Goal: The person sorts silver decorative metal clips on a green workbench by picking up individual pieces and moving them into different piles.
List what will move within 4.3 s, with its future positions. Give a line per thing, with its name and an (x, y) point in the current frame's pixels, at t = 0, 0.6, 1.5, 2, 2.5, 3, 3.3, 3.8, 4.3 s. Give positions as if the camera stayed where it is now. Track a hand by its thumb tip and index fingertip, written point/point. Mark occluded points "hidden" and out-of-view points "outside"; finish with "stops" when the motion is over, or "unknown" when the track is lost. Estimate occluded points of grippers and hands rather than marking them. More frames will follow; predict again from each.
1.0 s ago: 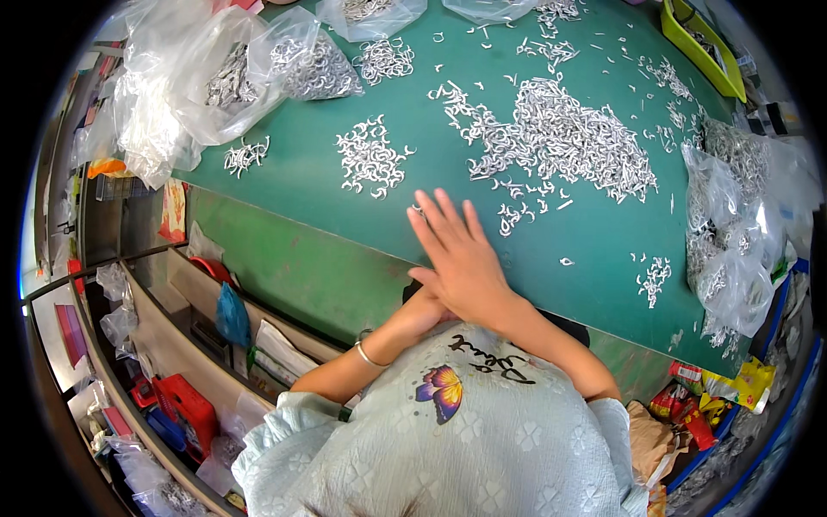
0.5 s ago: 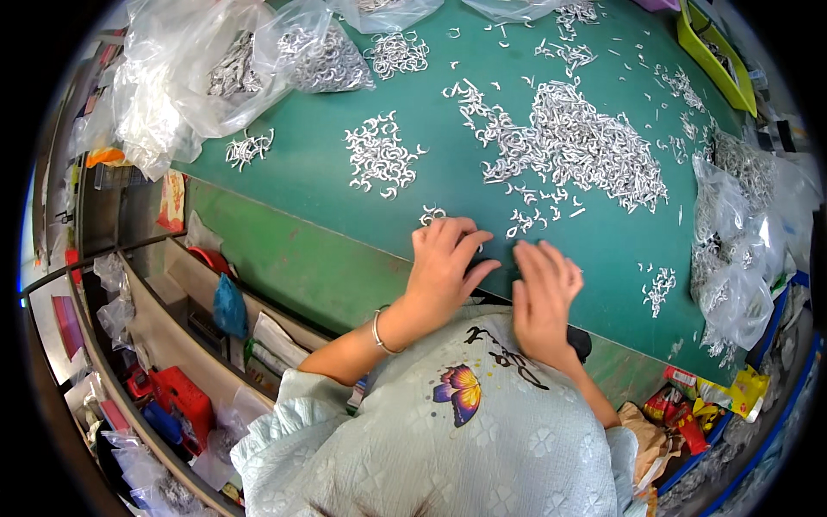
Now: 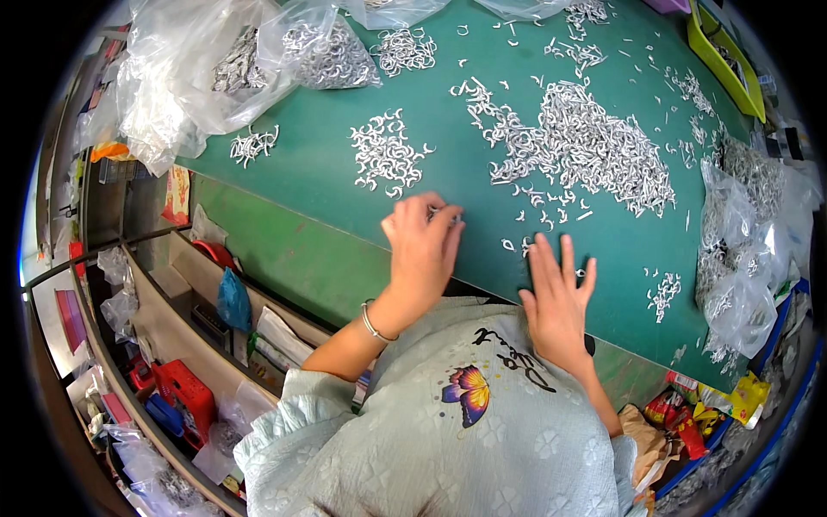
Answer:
silver oval clip: (580, 273) (580, 273) (580, 273) (580, 273) (580, 273) (580, 273) (580, 273) (610, 292) hidden
silver curved clip: (526, 246) (540, 270) (523, 265) (513, 263) hidden hidden hidden hidden hidden
left hand: (458, 229)/(459, 212) (499, 252)/(505, 232) (518, 290)/(528, 276) (471, 260)/(486, 243) (458, 239)/(466, 226) (506, 231)/(512, 216) (530, 258)/(538, 248) (512, 260)/(526, 246) (365, 48)/(360, 22)
right hand: (523, 292)/(532, 248) (527, 315)/(541, 274) (521, 339)/(534, 289) (502, 327)/(501, 281) (502, 327)/(502, 278) (541, 301)/(569, 253) (542, 303)/(559, 255) (541, 335)/(565, 290) (620, 307)/(648, 282)

